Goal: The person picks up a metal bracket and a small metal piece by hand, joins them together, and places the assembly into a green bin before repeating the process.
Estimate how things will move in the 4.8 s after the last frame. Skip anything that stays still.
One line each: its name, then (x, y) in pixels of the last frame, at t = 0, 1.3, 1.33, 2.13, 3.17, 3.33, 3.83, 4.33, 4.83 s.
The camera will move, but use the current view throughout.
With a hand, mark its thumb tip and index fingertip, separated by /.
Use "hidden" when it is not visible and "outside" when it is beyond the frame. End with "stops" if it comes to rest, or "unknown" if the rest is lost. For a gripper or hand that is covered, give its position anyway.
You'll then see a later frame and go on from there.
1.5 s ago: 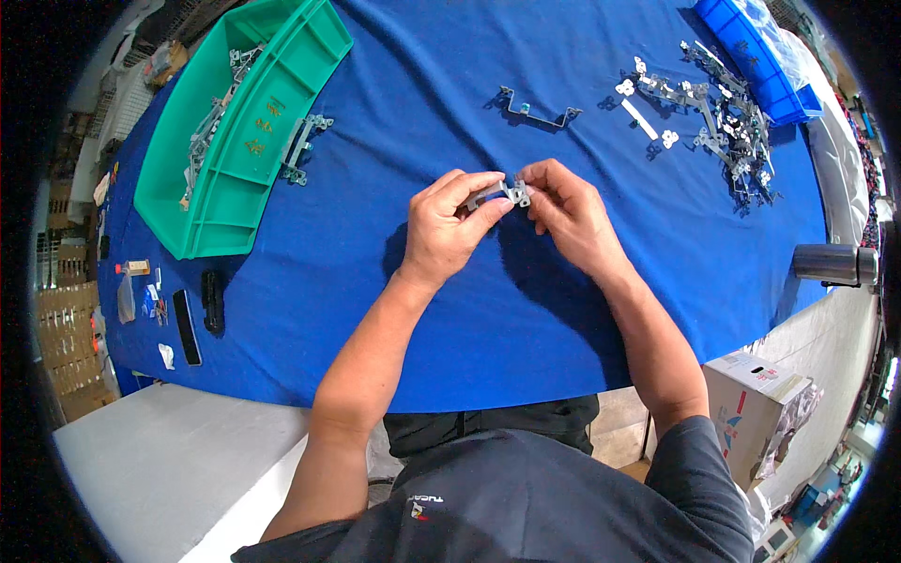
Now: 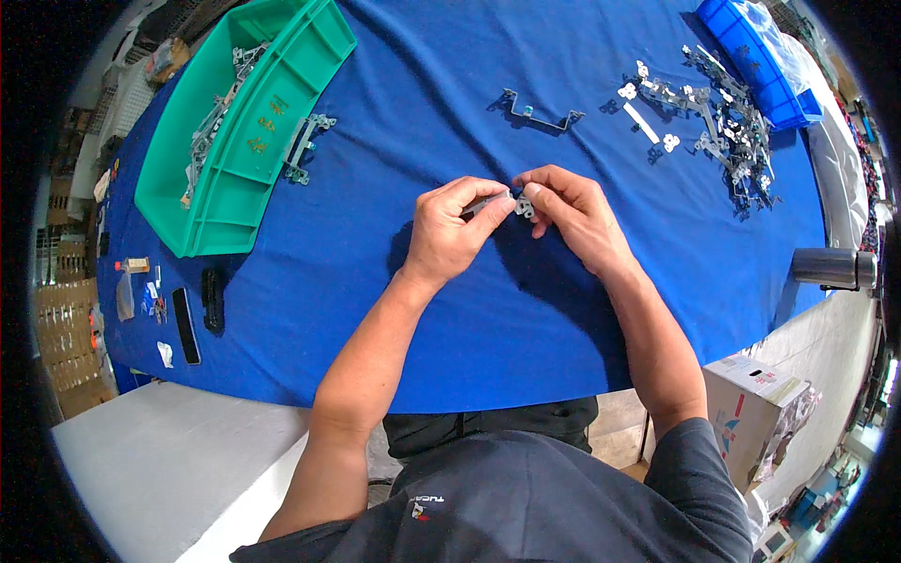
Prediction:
small metal pin: (515, 189) (527, 191) (526, 191) (534, 179) (545, 167) (529, 185) (526, 192) (529, 188) (533, 176)

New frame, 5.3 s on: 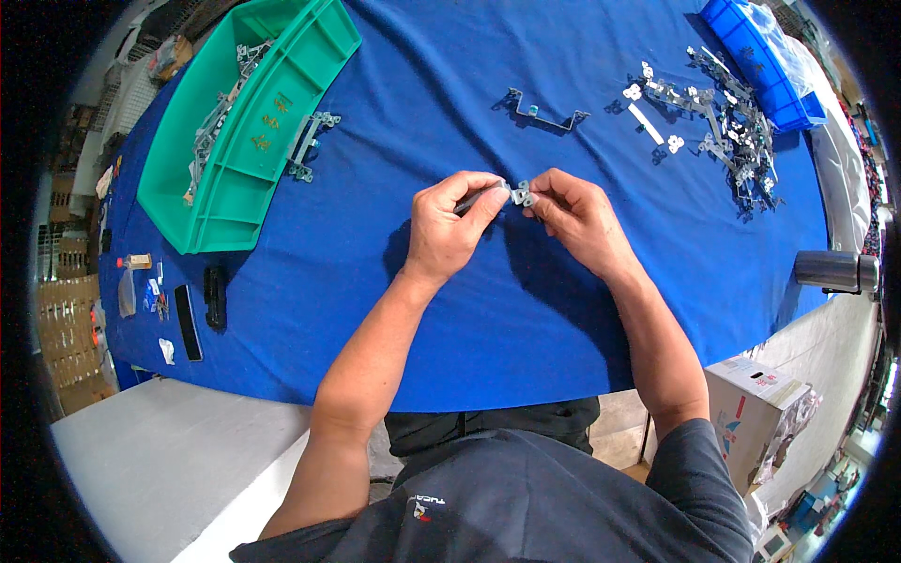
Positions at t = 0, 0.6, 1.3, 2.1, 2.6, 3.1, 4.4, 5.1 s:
silver metal bracket: (479, 194) (481, 195) (491, 205) (475, 196) (478, 192) (471, 189) (492, 301) (502, 309)
small metal pin: (529, 193) (531, 191) (525, 193) (530, 189) (531, 185) (521, 183) (543, 299) (540, 292)
left hand: (501, 191)/(499, 185) (503, 189)/(502, 185) (514, 203)/(512, 196) (500, 193)/(499, 186) (501, 188)/(500, 182) (494, 180)/(494, 168) (508, 294)/(506, 289) (523, 307)/(523, 293)
right hand: (532, 198)/(530, 201) (530, 199)/(530, 198) (532, 192)/(524, 192) (533, 193)/(532, 197) (533, 191)/(530, 192) (524, 189)/(524, 187) (544, 308)/(547, 296) (554, 302)/(549, 294)

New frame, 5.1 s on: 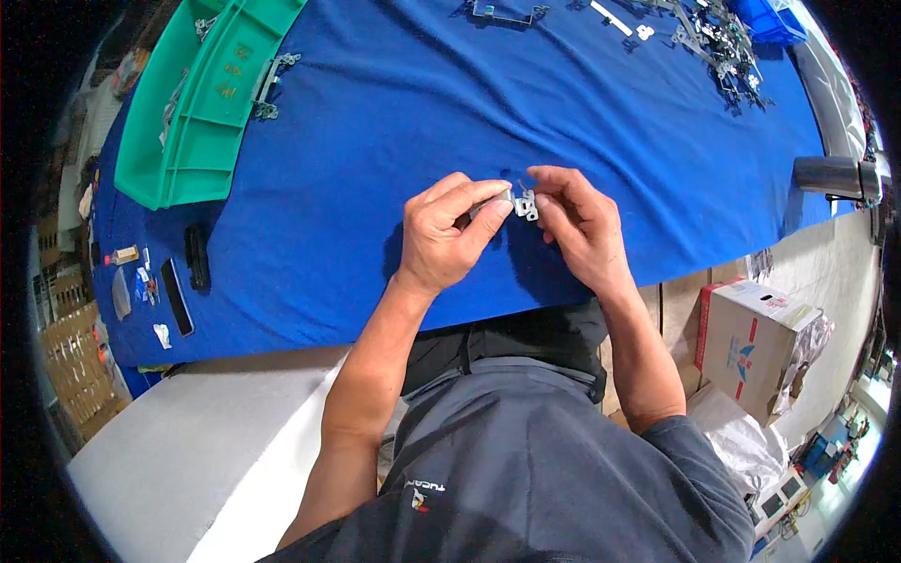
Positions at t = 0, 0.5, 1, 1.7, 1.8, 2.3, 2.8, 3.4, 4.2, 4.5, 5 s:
small metal pin: (524, 187) (561, 172) (529, 195) (554, 181) (554, 190) (529, 188) (553, 192) (534, 194) (527, 197) stops
left hand: (506, 200)/(503, 186) (506, 214)/(509, 199) (492, 200)/(493, 184) (512, 215)/(513, 199) (505, 205)/(503, 189) (505, 205)/(504, 187) (509, 211)/(511, 195) (505, 202)/(503, 187) (487, 199)/(489, 183) (498, 201)/(499, 184) (509, 214)/(510, 198)
right hand: (540, 196)/(534, 188) (552, 183)/(547, 185) (531, 205)/(530, 196) (555, 182)/(546, 187) (557, 183)/(548, 187) (537, 201)/(532, 199) (561, 180)/(554, 185) (537, 204)/(537, 196) (533, 205)/(532, 196) stops

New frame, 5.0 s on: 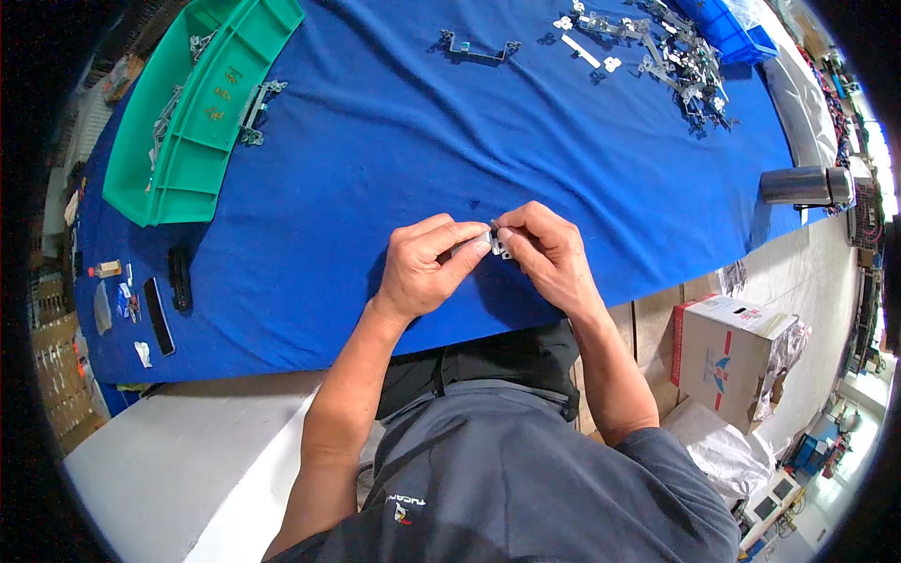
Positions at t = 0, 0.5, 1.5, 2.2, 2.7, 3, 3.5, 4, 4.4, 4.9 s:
silver metal bracket: (470, 242) (442, 224) (457, 234) (448, 227) (458, 232) (455, 228) (450, 227) (459, 231) (441, 226) (446, 225)
small metal pin: (494, 228) (495, 231) (492, 228) (498, 227) (490, 227) (526, 211) (499, 227) (492, 228) (506, 219) (495, 228)
left hand: (480, 243)/(481, 228) (457, 216)/(457, 203) (472, 228)/(473, 214) (463, 221)/(464, 206) (471, 228)/(473, 211) (466, 226)/(467, 211) (466, 222)/(466, 209) (471, 226)/(472, 211) (459, 217)/(458, 205) (462, 218)/(463, 204)
right hand: (505, 232)/(498, 225) (500, 238)/(501, 230) (503, 233)/(502, 221) (502, 235)/(504, 226) (500, 237)/(499, 225) (515, 222)/(517, 217) (502, 236)/(504, 227) (499, 238)/(498, 224) (506, 226)/(505, 218) (497, 237)/(495, 223)

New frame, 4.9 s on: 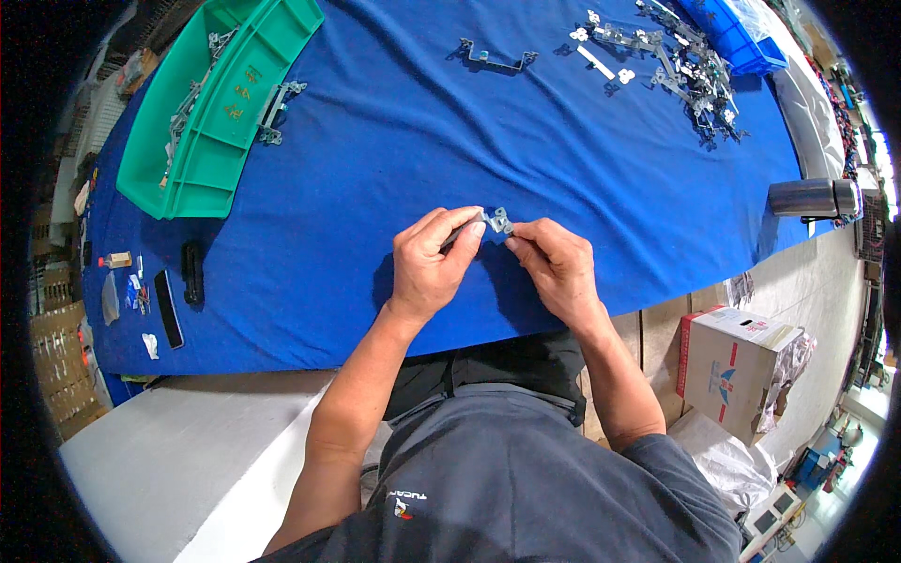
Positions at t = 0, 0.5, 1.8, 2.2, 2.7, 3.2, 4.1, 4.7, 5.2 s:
silver metal bracket: (462, 229) (477, 239) (467, 232) (464, 230) (481, 237) (363, 130) (278, 108) stops
silver metal bracket: (497, 62) (497, 62) (497, 62) (497, 62) (497, 62) (497, 62) (496, 68) (448, 207) (440, 197)
small metal pin: (510, 234) (529, 226) (535, 219) (514, 233) (514, 233) (525, 220) (496, 209) (493, 213) (495, 216)
left hand: (478, 223)/(479, 210) (489, 233)/(491, 218) (482, 228)/(482, 213) (480, 226)/(480, 210) (492, 234)/(493, 216) (355, 133)/(353, 134) (476, 75)/(479, 68) (432, 202)/(429, 186) (420, 193)/(424, 172)
right hand: (511, 243)/(510, 230) (523, 233)/(523, 221) (525, 229)/(528, 224) (516, 243)/(516, 233) (517, 244)/(517, 231) (524, 230)/(530, 226) (498, 224)/(503, 219) stops

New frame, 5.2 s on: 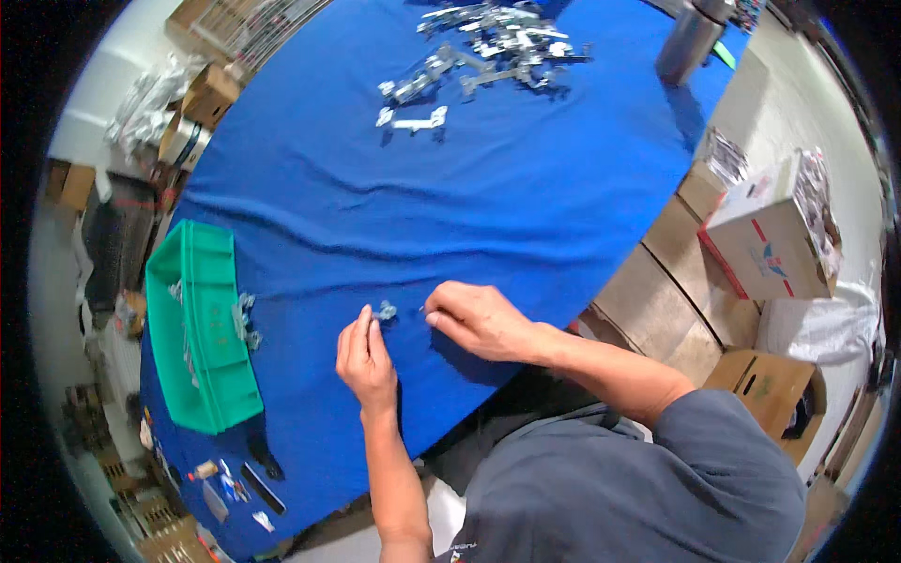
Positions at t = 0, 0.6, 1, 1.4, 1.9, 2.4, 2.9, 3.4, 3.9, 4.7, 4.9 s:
silver metal bracket: (372, 327) (392, 328) (390, 342) (403, 341) (396, 344) (392, 345) (406, 344) (413, 347) (395, 345) stops
small metal pin: (424, 310) (431, 312) (438, 311) (439, 306) (441, 302) (442, 309) (445, 307) (457, 291) (446, 307) stops
left hand: (371, 322)/(364, 306) (397, 321)/(398, 306) (412, 323)/(407, 309) (433, 325)/(420, 318) (425, 327)/(411, 320) (422, 327)/(408, 318) (434, 327)/(423, 318) (442, 330)/(431, 323) (426, 328)/(412, 319) stops
right hand: (432, 319)/(435, 311) (443, 318)/(445, 312) (447, 315)/(447, 309) (453, 312)/(442, 301) (452, 305)/(449, 298) (450, 316)/(447, 307) (457, 306)/(444, 301) (454, 305)/(458, 299) (453, 313)/(449, 304) stops

